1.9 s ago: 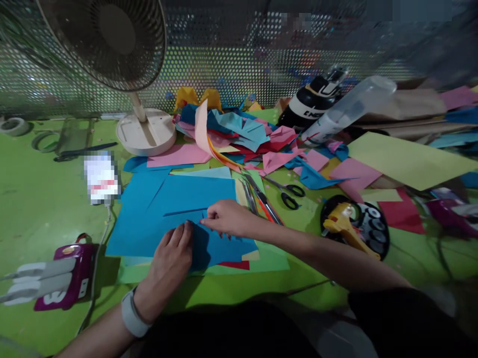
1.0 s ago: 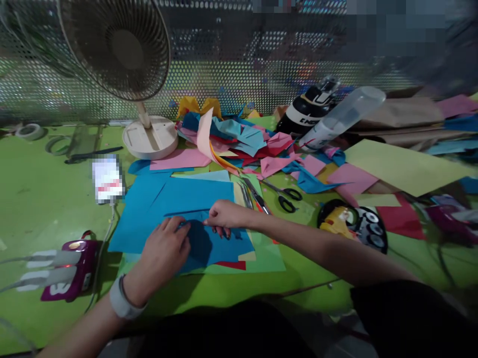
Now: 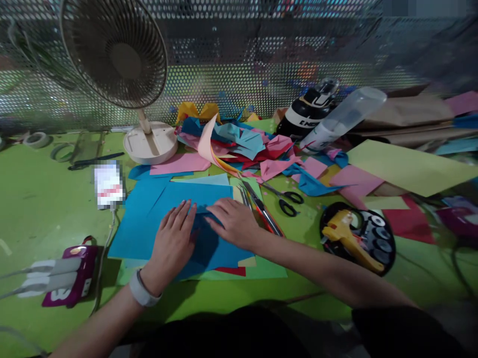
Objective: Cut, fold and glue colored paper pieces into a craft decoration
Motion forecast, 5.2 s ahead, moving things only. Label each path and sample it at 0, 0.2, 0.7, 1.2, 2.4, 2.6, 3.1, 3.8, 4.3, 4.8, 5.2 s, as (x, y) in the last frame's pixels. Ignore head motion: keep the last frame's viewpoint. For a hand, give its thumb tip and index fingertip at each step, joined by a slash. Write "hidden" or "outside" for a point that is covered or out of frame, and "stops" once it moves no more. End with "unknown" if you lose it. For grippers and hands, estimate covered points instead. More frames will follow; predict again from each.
folded blue paper piece: (200, 216) (201, 218) (203, 221) (201, 219) (186, 220) (185, 220) (190, 219) (189, 216) stops
left hand: (193, 229)/(198, 207) (192, 232)/(201, 216) (189, 238)/(202, 221) (190, 226)/(177, 195) (177, 205)/(159, 218) (176, 205)/(162, 214) (192, 219)/(179, 220) (194, 220)/(191, 223) (193, 219)/(184, 227) (192, 217)/(184, 225) (192, 217)/(186, 223)
right hand: (206, 219)/(206, 211) (207, 232)/(202, 213) (208, 221)/(207, 217) (204, 221)/(207, 219) (197, 233)/(196, 224) (206, 227)/(198, 219) (206, 244)/(196, 244) (205, 237)/(195, 237) (203, 239)/(195, 239) (201, 232)/(197, 233) (201, 235)/(198, 237)

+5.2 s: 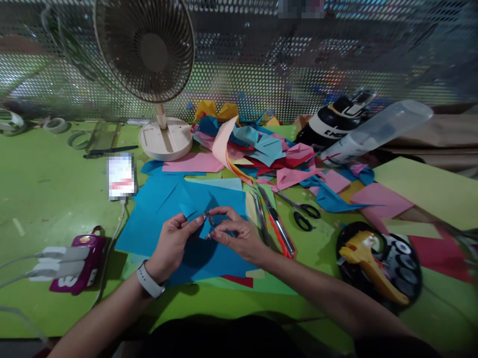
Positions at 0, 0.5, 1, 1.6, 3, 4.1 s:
left hand: (205, 218)/(197, 223) (205, 220)/(194, 230) (210, 225)/(195, 234) (210, 225)/(197, 235) (210, 225)/(195, 235) (204, 220)/(195, 228)
right hand: (213, 238)/(209, 240) (212, 229)/(212, 236) (212, 225)/(219, 231) (213, 223)/(220, 229) (210, 228)/(219, 235) (207, 234)/(211, 234)

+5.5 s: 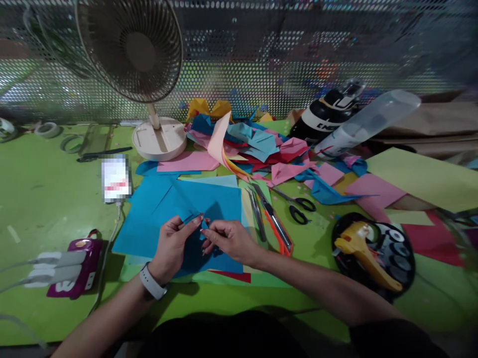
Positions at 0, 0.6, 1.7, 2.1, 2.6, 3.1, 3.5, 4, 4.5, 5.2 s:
folded blue paper piece: (196, 213) (194, 211) (204, 191) (196, 209) (205, 205) (192, 210) (206, 221) (199, 221) (201, 222) (197, 212)
left hand: (200, 220)/(194, 225) (206, 223)/(202, 222) (167, 200)/(145, 178) (203, 224)/(194, 208) (191, 211)/(186, 198) (188, 210)/(185, 216) (208, 221)/(205, 233) (199, 216)/(192, 230) (201, 218)/(195, 232) (201, 218)/(197, 229)
right hand: (201, 234)/(207, 243) (201, 233)/(208, 241) (223, 201)/(227, 211) (203, 231)/(206, 236) (215, 209)/(217, 220) (212, 229)/(210, 223) (211, 216)/(222, 228) (215, 239)/(197, 240) (212, 246)/(201, 248) (210, 234)/(208, 235)

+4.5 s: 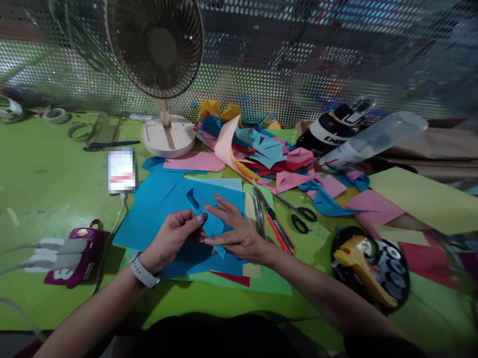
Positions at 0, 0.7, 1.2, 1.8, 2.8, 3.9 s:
folded blue paper piece: (207, 220) (203, 210) (203, 207) (205, 208) (206, 208) (201, 208)
right hand: (216, 245)/(204, 246) (214, 233)/(212, 234) (212, 229)/(215, 235) (214, 228)/(217, 234) (212, 229)/(217, 235) (207, 228)/(210, 235)

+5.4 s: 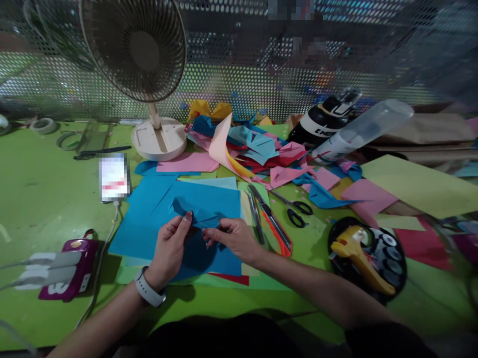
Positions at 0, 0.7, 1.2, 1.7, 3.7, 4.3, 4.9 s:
folded blue paper piece: (196, 215) (196, 214) (196, 214) (195, 212) (202, 217) (212, 233) (215, 238)
left hand: (194, 215)/(193, 229) (195, 219)/(194, 226) (203, 224)/(197, 229) (200, 222)/(196, 227) (206, 222)/(195, 225) (215, 238)/(212, 233) (205, 241)/(212, 231)
right hand: (204, 231)/(206, 237) (204, 229)/(207, 237) (205, 230)/(209, 237) (205, 227)/(206, 236) outside (233, 249)/(219, 243) (231, 242)/(224, 241)

